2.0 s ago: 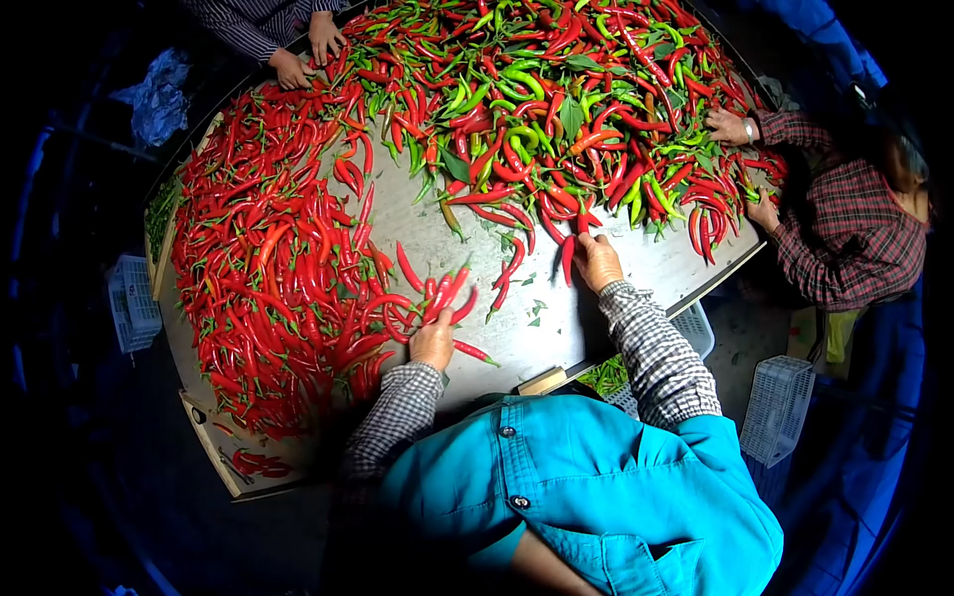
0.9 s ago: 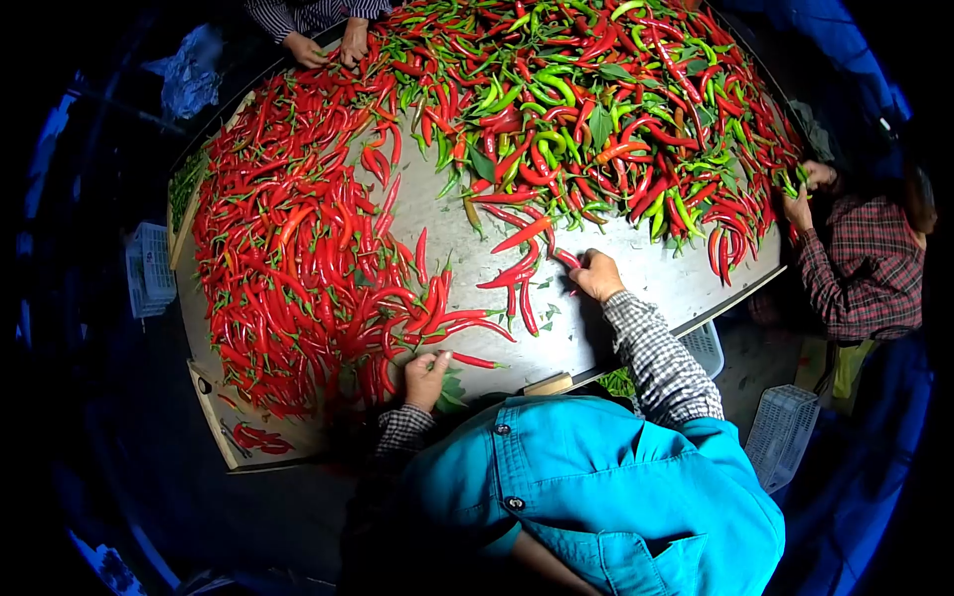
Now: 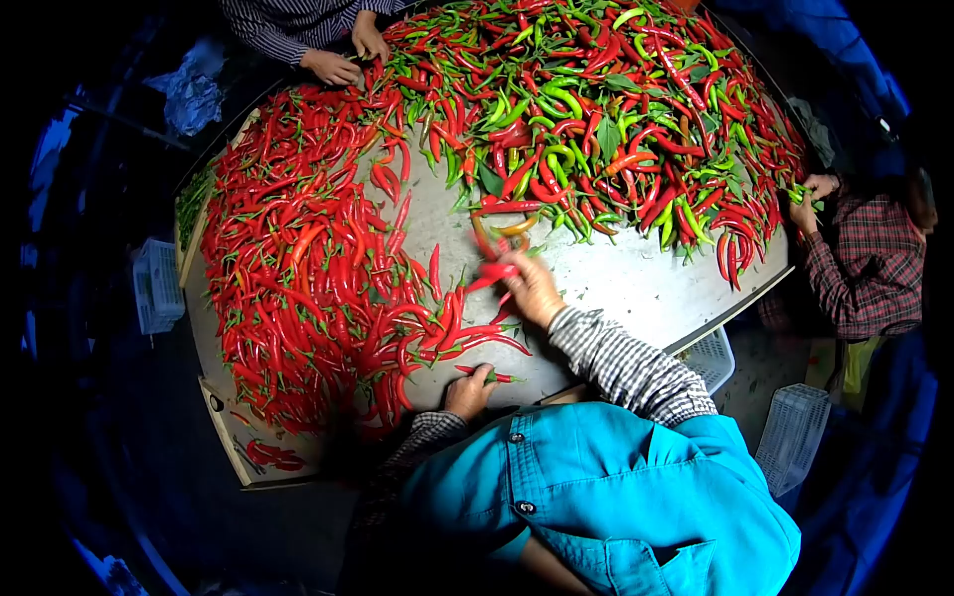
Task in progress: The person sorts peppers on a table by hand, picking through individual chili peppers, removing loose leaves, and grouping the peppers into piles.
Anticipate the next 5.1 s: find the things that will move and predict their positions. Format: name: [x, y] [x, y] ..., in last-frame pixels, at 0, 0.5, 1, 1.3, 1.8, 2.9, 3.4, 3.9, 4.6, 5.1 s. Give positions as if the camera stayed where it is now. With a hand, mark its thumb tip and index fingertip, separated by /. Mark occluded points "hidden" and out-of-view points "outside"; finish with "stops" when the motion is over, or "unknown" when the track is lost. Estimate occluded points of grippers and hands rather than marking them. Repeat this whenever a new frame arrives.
long red chili pepper: [511, 207] [511, 207] [511, 207] [511, 207] [511, 207] [511, 207] [511, 207] [511, 207] [499, 229] [495, 242]
olive-yellow chili pepper: [479, 228] [479, 228] [479, 228] [479, 228] [479, 228] [479, 228] [473, 235] [451, 256] [508, 250] [531, 278]
handful of red chili peppers: [493, 274] [515, 303] [509, 328] [509, 328] [462, 286] [432, 316] [439, 314] [439, 314] hidden hidden
bunch of green leaves: hidden hidden [453, 413] hidden hidden [476, 402] hidden hidden [494, 401] hidden
left hand: [496, 382]/[490, 370] [458, 380]/[451, 371] [444, 381]/[441, 380] [473, 391]/[470, 387] [478, 391]/[475, 388] [465, 370]/[474, 373] [498, 399]/[500, 411] [494, 402]/[489, 411] [502, 357]/[494, 344] [495, 328]/[487, 321]
right hand: [506, 277]/[500, 264] [551, 319]/[532, 288] [527, 300]/[509, 291] [535, 317]/[524, 310] [481, 304]/[480, 302] [433, 338]/[441, 332] [478, 268]/[473, 250] [467, 281]/[460, 258] [523, 248]/[524, 235] [542, 290]/[544, 283]

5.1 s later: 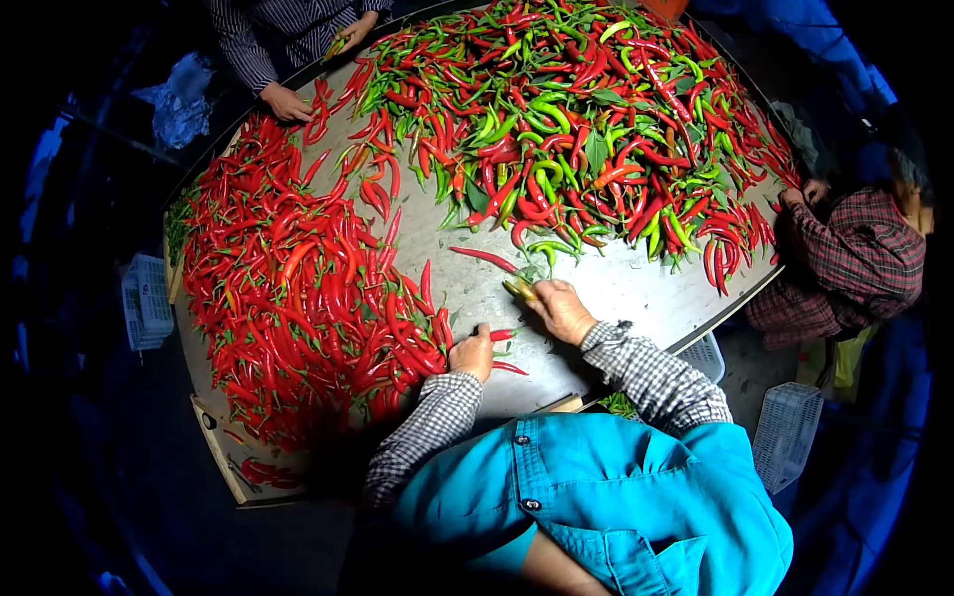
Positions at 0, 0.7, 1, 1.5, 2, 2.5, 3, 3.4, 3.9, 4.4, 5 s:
olive-yellow chili pepper: [522, 292] [525, 302] [525, 302] [525, 302] [525, 302] [525, 302] [525, 302] [525, 302] [525, 302] [513, 295] [559, 287]
curved orange-brown chili pepper: hidden hidden hidden [570, 255] [591, 265] [548, 293] [552, 295] [579, 272] [565, 337] [507, 327] [577, 319]
curved green chili pepper: [550, 246] [545, 279] [565, 301] [582, 328] [582, 328] [582, 328] [582, 328] [582, 328] [565, 336] [588, 345] [632, 362]
thin brownish chili pepper: hidden [563, 275] [563, 275] [563, 275] [563, 275] hidden hidden hidden [587, 306] [528, 293] [605, 296]
left hand: [487, 342]/[480, 335] [430, 381]/[414, 377] [429, 381]/[413, 376] [429, 381]/[412, 371] stops
right hand: [534, 304]/[535, 296] [560, 291]/[567, 273] [580, 309]/[583, 298] [579, 256]/[582, 230] [602, 274]/[604, 252] [555, 301]/[559, 272] [556, 304]/[557, 285] [589, 257]/[585, 252] [571, 340]/[579, 326] [518, 324]/[525, 312] [563, 303]/[560, 289]

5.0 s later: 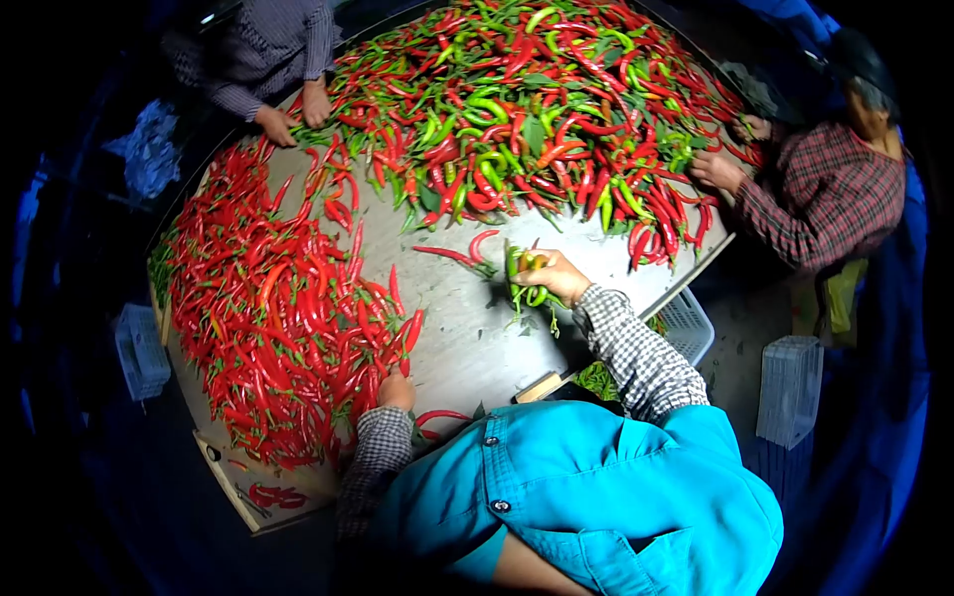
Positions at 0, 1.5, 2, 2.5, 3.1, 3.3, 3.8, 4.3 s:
small curved red chili pepper: [477, 241] [477, 241] [472, 245] [458, 233] hidden hidden hidden hidden
bunch of green leaves: hidden [482, 402] [455, 407] hidden hidden hidden hidden hidden
left hand: [410, 378]/[397, 366] [478, 343]/[479, 336] [434, 355]/[444, 368] [447, 366]/[445, 382] stops
right hand: [517, 279]/[513, 268] [504, 342]/[506, 338] [482, 251]/[486, 237] [452, 256]/[451, 244] [465, 214]/[455, 193] [477, 199]/[465, 188] [495, 284]/[482, 280] [476, 289]/[486, 281]

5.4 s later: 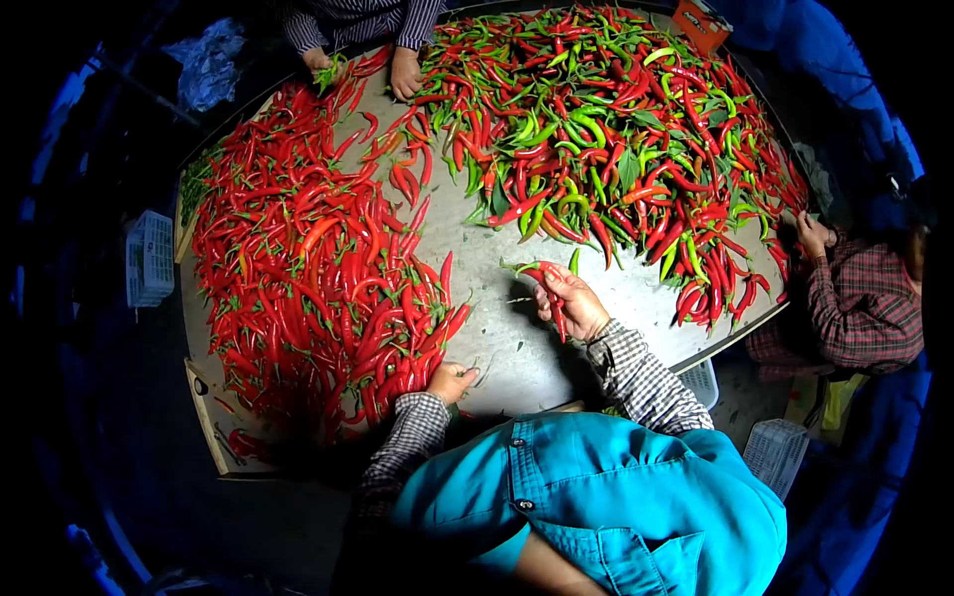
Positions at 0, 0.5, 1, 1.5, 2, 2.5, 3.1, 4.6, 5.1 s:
bunch of green leaves: hidden hidden hidden hidden [417, 412] [464, 417] [505, 420] [485, 410] [486, 412]
left hand: [478, 371]/[470, 385] [501, 363]/[495, 376] [484, 371]/[476, 381] [451, 373]/[445, 379] [402, 370]/[393, 381] [459, 358]/[456, 374] [515, 366]/[515, 382] [509, 363]/[503, 377] [509, 363]/[503, 377]
right hand: [549, 272]/[537, 267] [499, 276]/[487, 274] [485, 304]/[497, 312] [565, 362]/[576, 375] [605, 337]/[605, 348] [652, 357]/[652, 342] [681, 375]/[686, 371] [634, 307]/[635, 292] [678, 301]/[681, 297]

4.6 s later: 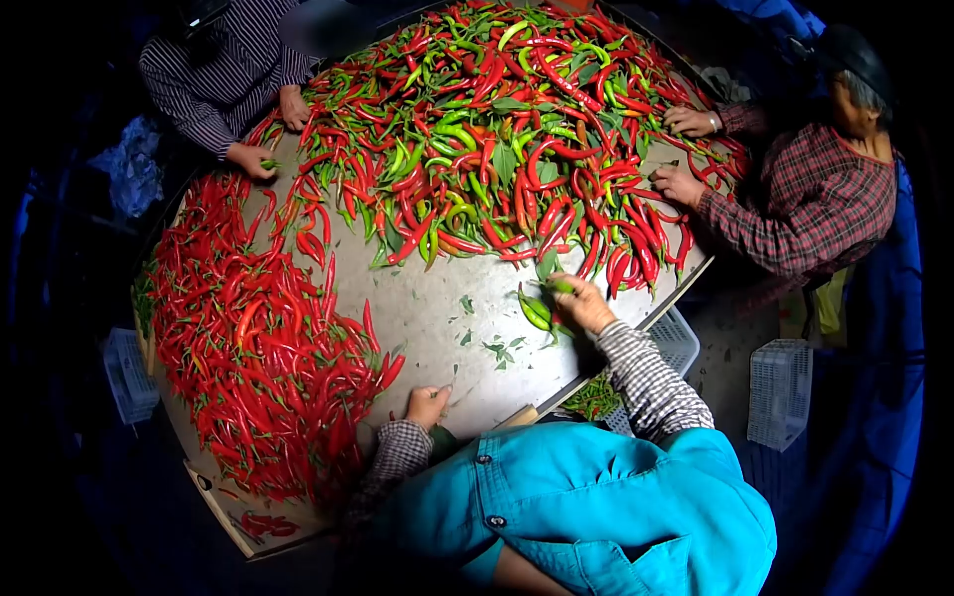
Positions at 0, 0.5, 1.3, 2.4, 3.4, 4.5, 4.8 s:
right hand: [553, 297]/[550, 281] [597, 276]/[600, 270] [559, 279]/[572, 268] [535, 323]/[546, 304] [670, 376]/[669, 377] [590, 286]/[589, 280] [578, 255]/[591, 240]

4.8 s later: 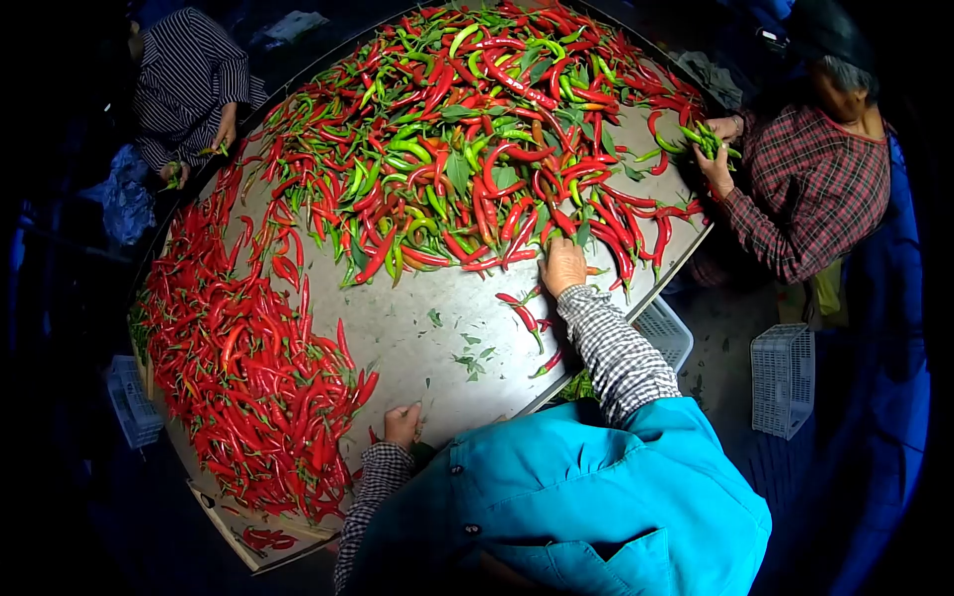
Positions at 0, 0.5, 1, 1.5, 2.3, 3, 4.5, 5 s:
bunch of green leaves: hidden hidden hidden hidden [426, 450] [476, 415] [474, 407] [459, 420]
long tapered red chili pepper: [501, 261] [469, 303] stops
small curved lime-green chili pepper: hidden [523, 321] [571, 251] [567, 262] [587, 263] [492, 401] [505, 358] [527, 257]
left hand: [418, 403]/[421, 419] [418, 405]/[422, 420] [419, 404]/[422, 419] [420, 403]/[423, 420] [417, 397]/[420, 411] [475, 366]/[490, 378] [458, 368]/[468, 373] [444, 383]/[448, 389]
right hand: [544, 260]/[557, 243] [520, 326]/[513, 315] [571, 258]/[579, 244] [566, 265]/[567, 257] [574, 267]/[589, 256] [490, 399]/[475, 394] [494, 367]/[488, 363] [531, 256]/[530, 248]

